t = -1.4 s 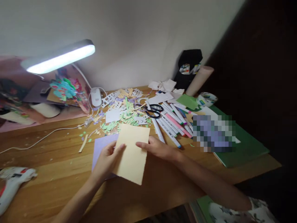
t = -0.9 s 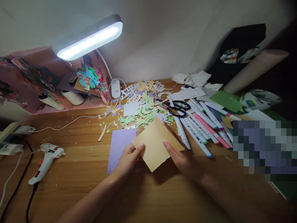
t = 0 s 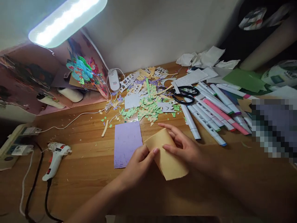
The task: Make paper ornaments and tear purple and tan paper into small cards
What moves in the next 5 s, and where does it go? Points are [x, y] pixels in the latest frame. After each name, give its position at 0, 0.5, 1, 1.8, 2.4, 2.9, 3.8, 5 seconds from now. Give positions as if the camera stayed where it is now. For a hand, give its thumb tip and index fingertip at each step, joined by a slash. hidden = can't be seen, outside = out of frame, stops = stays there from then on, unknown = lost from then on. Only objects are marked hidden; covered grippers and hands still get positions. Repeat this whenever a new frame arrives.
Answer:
tan paper sheet: [167, 156] [168, 155] [167, 160] [162, 154] [162, 156] [160, 154] [159, 149] [153, 139]
left hand: [159, 147]/[163, 146] [164, 149]/[163, 156] [162, 149]/[163, 157] [162, 150]/[160, 154] [161, 151]/[160, 155] [159, 150]/[157, 154] [159, 150]/[159, 156] [157, 143]/[145, 153]
right hand: [163, 146]/[158, 126] [163, 145]/[164, 143] [165, 141]/[160, 143] [167, 135]/[165, 144] [168, 134]/[167, 145] [164, 142]/[179, 154] [164, 141]/[175, 156] unknown

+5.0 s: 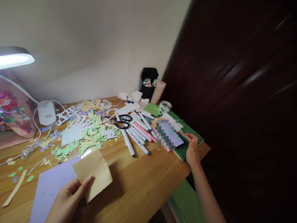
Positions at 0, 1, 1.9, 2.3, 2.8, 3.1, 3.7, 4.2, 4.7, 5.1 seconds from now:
tan paper sheet: [94, 174] [94, 175] [95, 175] [94, 177] [92, 173] [88, 171] [101, 206] [99, 205] [101, 194] [103, 191]
left hand: [96, 177]/[85, 196] [98, 177]/[87, 196] [97, 177]/[86, 196] [96, 178]/[85, 197] [91, 181]/[94, 193] [90, 179]/[93, 196] [96, 191]/[97, 182] [99, 193]/[102, 194] [89, 186]/[89, 189] [92, 181]/[96, 181]

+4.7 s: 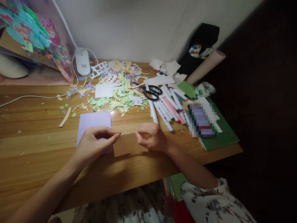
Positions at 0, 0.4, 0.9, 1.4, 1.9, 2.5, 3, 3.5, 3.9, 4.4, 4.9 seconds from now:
tan paper sheet: [129, 144] [130, 142] [129, 144] [128, 148] [137, 142] [132, 136] [133, 142] [129, 134] [132, 134] [128, 128] [126, 134]
left hand: [120, 135]/[118, 137] [123, 132]/[124, 134] [121, 133]/[123, 136] [127, 136]/[127, 138] [123, 136]/[125, 138] [119, 135]/[123, 135] [120, 135]/[121, 138] [115, 127]/[118, 129] [131, 147]/[122, 116] [125, 137]/[124, 121] [109, 131]/[112, 115]
right hand: [138, 135]/[142, 141] [139, 132]/[142, 138] [142, 132]/[149, 137] [131, 138]/[130, 140] [138, 132]/[136, 136] [138, 129]/[135, 130] [135, 130]/[136, 132] [139, 122]/[141, 125] [138, 123]/[145, 128] [137, 130]/[134, 129] [140, 122]/[134, 119]

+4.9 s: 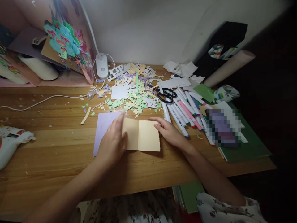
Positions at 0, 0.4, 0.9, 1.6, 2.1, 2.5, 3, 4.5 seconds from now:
tan paper sheet: [140, 135] [141, 135] [142, 136] [144, 132] [145, 131] [143, 128] [154, 132] [176, 108]
tan paper half: hidden hidden hidden hidden hidden hidden [132, 125] [176, 114]
purple paper sheet: [106, 130] [106, 130] [106, 130] [106, 130] [106, 130] [106, 130] [106, 130] [112, 136]
left hand: [125, 131]/[128, 115] [132, 133]/[138, 122] [131, 133]/[138, 121] [137, 135]/[139, 121] [137, 135]/[139, 120] [136, 134]/[138, 120] [135, 133]/[137, 119] [118, 126]/[113, 113]
right hand: [154, 124]/[148, 120] [154, 123]/[150, 119] [154, 127]/[150, 124] [153, 125]/[151, 127] [152, 131]/[148, 133] [150, 127]/[147, 129] [158, 132]/[154, 134] [182, 109]/[184, 108]

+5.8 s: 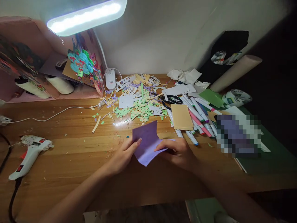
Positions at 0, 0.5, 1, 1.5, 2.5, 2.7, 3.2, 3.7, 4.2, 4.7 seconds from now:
purple paper sheet: [148, 144] [147, 140] [151, 155] [154, 156] [151, 155] [150, 152] [149, 149] [154, 156] [150, 148] [147, 145]
left hand: [141, 140]/[147, 136] [146, 143]/[148, 141] [151, 152]/[150, 152] [150, 148]/[150, 158] [149, 147]/[146, 157] [148, 146]/[145, 156] [147, 143]/[146, 152] [150, 149]/[151, 156] [145, 144]/[145, 152] [142, 142]/[141, 152]
right hand: [157, 153]/[155, 154] [155, 138]/[161, 126] [155, 144]/[159, 149] [155, 142]/[163, 150] [156, 135]/[158, 147] [155, 138]/[155, 146] [155, 136]/[159, 148] [163, 133]/[170, 147] [154, 140]/[159, 153] [152, 147]/[162, 160]

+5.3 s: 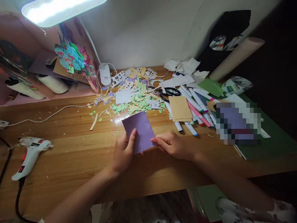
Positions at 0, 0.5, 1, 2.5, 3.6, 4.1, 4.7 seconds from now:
purple paper sheet: [139, 133] [143, 145] [147, 170] [139, 148] [144, 140] stops
left hand: [137, 132]/[137, 139] [141, 138]/[136, 122] [141, 174]/[142, 177] [143, 167]/[126, 132] [135, 136]/[140, 125] [135, 136]/[140, 125] [137, 138]/[139, 125]
right hand: [152, 140]/[163, 153] [153, 142]/[159, 148] [153, 172]/[163, 177] [145, 155]/[148, 154] [152, 129]/[148, 129] [151, 132]/[149, 130] [151, 139]/[148, 139]

